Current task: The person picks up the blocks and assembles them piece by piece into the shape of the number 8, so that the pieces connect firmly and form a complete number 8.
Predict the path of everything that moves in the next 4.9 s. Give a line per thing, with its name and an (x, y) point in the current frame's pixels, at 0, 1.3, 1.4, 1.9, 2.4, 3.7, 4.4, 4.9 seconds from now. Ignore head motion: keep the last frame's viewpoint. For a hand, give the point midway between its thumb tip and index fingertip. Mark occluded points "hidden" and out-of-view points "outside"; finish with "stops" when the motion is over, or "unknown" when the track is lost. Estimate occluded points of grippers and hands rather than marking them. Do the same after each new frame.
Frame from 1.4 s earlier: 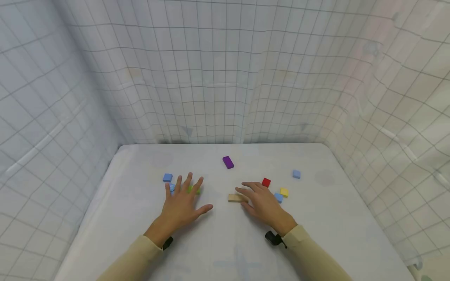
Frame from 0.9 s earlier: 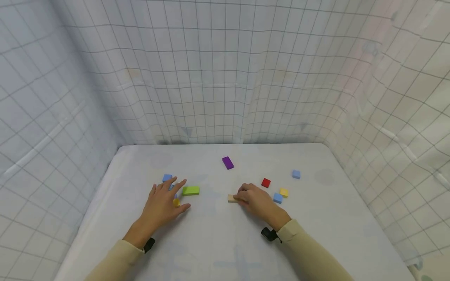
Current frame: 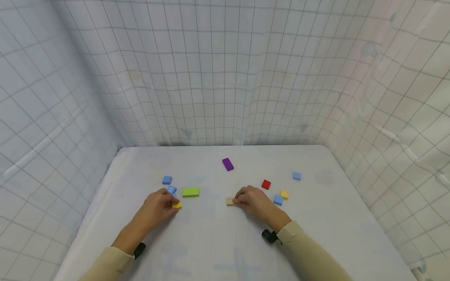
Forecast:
yellow square block: (177, 205) (202, 203) (205, 202) (215, 199) (220, 197) stops
left hand: (172, 208) (197, 203) (199, 203) (209, 200) (214, 199) (216, 197) (215, 195) (201, 190)

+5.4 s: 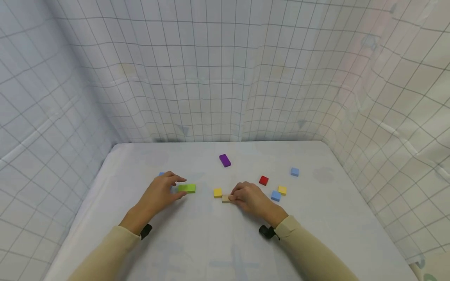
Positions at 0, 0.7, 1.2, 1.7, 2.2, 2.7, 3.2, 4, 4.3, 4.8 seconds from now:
light blue square block: hidden (167, 195) (167, 195) (168, 195) (171, 197) (175, 199) (179, 200) (187, 202) (191, 203) (201, 205)
left hand: (179, 188) (165, 196) (164, 196) (165, 197) (168, 199) (172, 201) (176, 202) (184, 204) (187, 205) (196, 206)

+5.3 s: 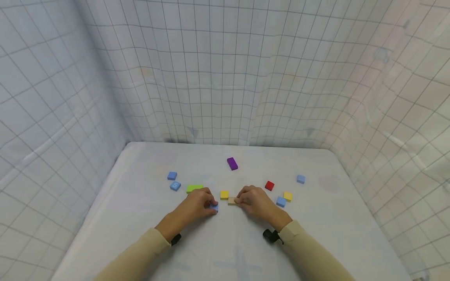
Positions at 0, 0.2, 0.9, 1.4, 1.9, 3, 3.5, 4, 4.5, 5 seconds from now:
light blue square block: (214, 208) (216, 209) (220, 209) (221, 209) stops
left hand: (210, 209) (211, 210) (215, 210) (216, 209) stops
right hand: (229, 204) (229, 204) (229, 204) (229, 204) (229, 204) (229, 204) (230, 202) (230, 201) (233, 200) (245, 192)

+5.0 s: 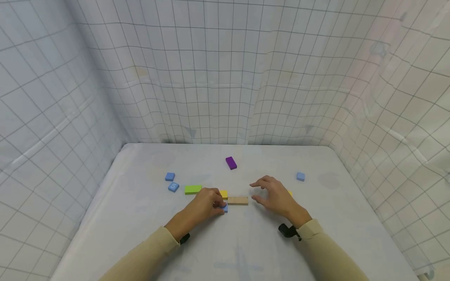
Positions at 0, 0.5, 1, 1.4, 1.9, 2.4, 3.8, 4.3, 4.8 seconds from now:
red square block: (269, 184) (269, 184) (269, 183) (269, 184) (269, 184) (268, 186) (263, 191) (261, 192) (259, 193)
right hand: (245, 192) (259, 185) (261, 185) (261, 185) (261, 186) (260, 187) (255, 192) stops

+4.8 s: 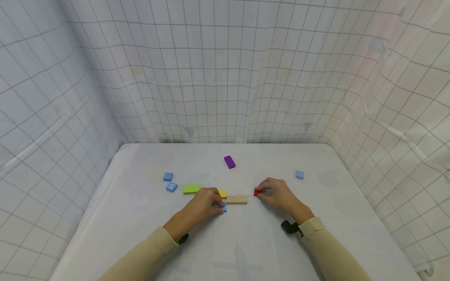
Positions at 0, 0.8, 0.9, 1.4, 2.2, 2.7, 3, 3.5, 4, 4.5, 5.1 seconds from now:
right hand: (250, 193) (247, 194) (247, 194) (245, 195) (243, 195) (242, 195) (242, 195) (242, 195) (241, 194) (243, 195) (246, 194)

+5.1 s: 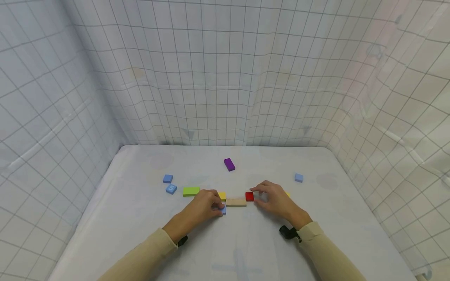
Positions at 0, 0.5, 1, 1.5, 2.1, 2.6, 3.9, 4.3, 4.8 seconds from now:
light blue square block: hidden hidden (280, 201) (280, 201) (280, 201) (279, 202) (276, 204) (274, 204) (268, 207)
right hand: (246, 196) (252, 197) (260, 200) (268, 202) (270, 203) (270, 203) (266, 205) (264, 206) (259, 208)

